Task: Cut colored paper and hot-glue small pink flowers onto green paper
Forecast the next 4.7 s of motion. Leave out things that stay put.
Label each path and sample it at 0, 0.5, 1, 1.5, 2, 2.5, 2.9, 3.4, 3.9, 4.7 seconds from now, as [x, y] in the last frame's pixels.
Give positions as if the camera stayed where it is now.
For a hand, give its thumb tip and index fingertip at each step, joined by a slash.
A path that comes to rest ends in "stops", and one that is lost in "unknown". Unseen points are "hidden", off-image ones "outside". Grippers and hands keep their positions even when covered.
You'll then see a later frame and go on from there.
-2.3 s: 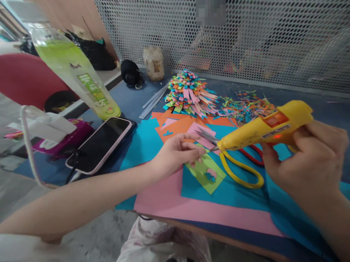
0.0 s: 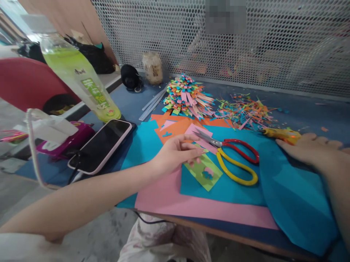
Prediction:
small pink paper flower: [208, 172] [208, 172] [208, 172] [212, 166] [218, 161] stops
tiny green paper circle: [205, 151] [208, 147] [206, 145] [205, 148] [211, 157] [212, 158] [215, 160] [215, 161] [216, 161] hidden
left hand: [208, 150]/[200, 141] [208, 146]/[201, 136] [207, 145]/[200, 136] [207, 149]/[200, 139] [210, 157]/[203, 145] [211, 158]/[204, 146] [213, 159]/[205, 146] [213, 159]/[206, 146] [208, 152]/[207, 142] [204, 170]/[215, 159]
right hand: [276, 132]/[301, 131] [238, 149]/[239, 144] [211, 191]/[205, 172] [219, 169]/[211, 169] [220, 155]/[221, 164] [218, 156]/[220, 166] [218, 156]/[220, 167] [217, 156]/[220, 167] [219, 157]/[221, 167] [231, 177]/[217, 177]

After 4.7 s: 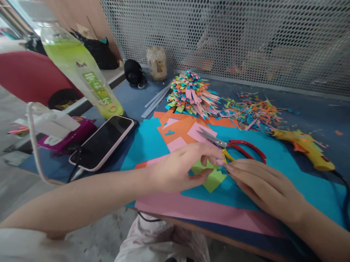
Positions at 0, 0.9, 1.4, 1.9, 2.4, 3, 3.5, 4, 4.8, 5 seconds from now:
yellow hot glue gun: [304, 142] [304, 142] [304, 142] [304, 142] [304, 142] [304, 142] [299, 139] [301, 137] [322, 144] [322, 144]
small pink paper flower: [221, 163] [220, 166] [220, 167] [219, 168] [221, 167] [213, 166] [213, 166] [213, 166] [214, 164] [213, 162]
tiny green paper circle: hidden [220, 166] [220, 167] [219, 167] [221, 166] [212, 165] hidden hidden hidden hidden
left hand: [208, 172]/[220, 162] [212, 161]/[217, 144] [212, 162]/[216, 149] [211, 164]/[218, 152] [206, 161]/[217, 147] [203, 158]/[210, 148] [205, 159]/[211, 148] [206, 160]/[212, 150] [205, 152]/[205, 145] [202, 151]/[205, 145]
right hand: [236, 181]/[222, 180] [225, 166]/[226, 170] [225, 165]/[226, 169] [224, 166]/[224, 170] [224, 164]/[225, 169] [224, 176]/[214, 168] [281, 136]/[318, 133] [286, 129]/[324, 127] [215, 170]/[210, 164] [222, 169]/[211, 164]

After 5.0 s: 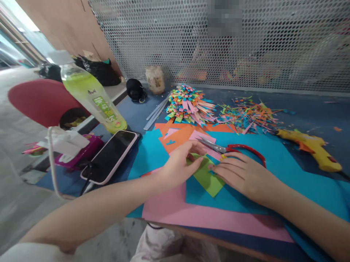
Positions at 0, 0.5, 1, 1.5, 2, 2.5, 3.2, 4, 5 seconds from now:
small pink paper flower: [211, 168] [215, 167] [219, 165] [219, 167] [218, 162] [219, 165] [224, 173] hidden hidden
left hand: [202, 158]/[204, 151] [206, 171]/[209, 152] [213, 167]/[210, 151] [213, 165]/[208, 155] [212, 164]/[204, 152] [215, 167]/[207, 156] [219, 178]/[213, 162] [231, 198]/[231, 197] [222, 185]/[218, 159]
right hand: [222, 174]/[212, 170] [223, 168]/[218, 158] [221, 168]/[220, 158] [219, 170]/[217, 159] [228, 173]/[220, 175] [219, 175]/[210, 162] [219, 174]/[223, 178] [217, 173]/[217, 175] [219, 173]/[219, 175]

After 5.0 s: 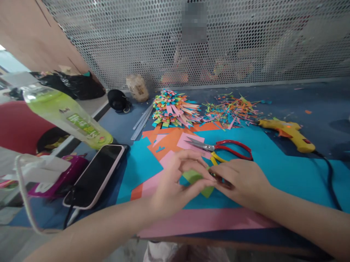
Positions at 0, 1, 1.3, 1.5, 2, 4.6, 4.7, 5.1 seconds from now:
small pink paper flower: hidden [213, 166] [210, 169] [211, 170] [213, 164] [222, 145] [223, 145] [221, 149]
left hand: [212, 185]/[203, 160] [204, 164]/[199, 152] [207, 167]/[201, 155] stops
right hand: [210, 173]/[211, 175] [209, 164]/[218, 175] [208, 168]/[217, 176] [207, 168]/[216, 176] [211, 162]/[220, 171] [220, 144]/[224, 150] [221, 143]/[225, 151] [219, 147]/[223, 152]

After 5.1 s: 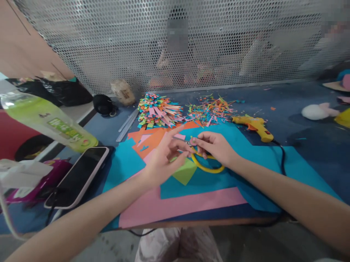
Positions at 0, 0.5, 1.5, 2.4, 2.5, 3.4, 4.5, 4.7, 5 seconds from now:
left hand: [188, 154]/[187, 129] [182, 155]/[185, 142] [182, 161]/[194, 151] [187, 170]/[197, 151] [185, 168]/[197, 152] [182, 168]/[189, 166] [191, 181]/[197, 151] [191, 182]/[198, 154] [192, 186]/[197, 155]
right hand: [190, 140]/[196, 145] [187, 142]/[197, 149] [186, 143]/[196, 148] stops

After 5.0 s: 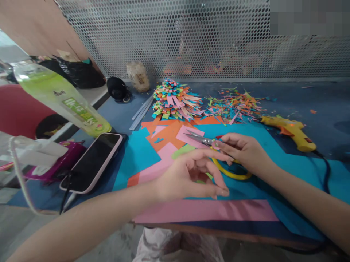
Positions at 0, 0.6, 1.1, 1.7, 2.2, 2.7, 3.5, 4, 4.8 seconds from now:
left hand: [226, 198]/[230, 160] [225, 200]/[236, 161] [222, 196]/[234, 151] [224, 187]/[235, 149] [213, 189]/[236, 149] [219, 187]/[238, 150] [219, 188]/[241, 153] [208, 190]/[240, 149] [224, 196]/[245, 153]

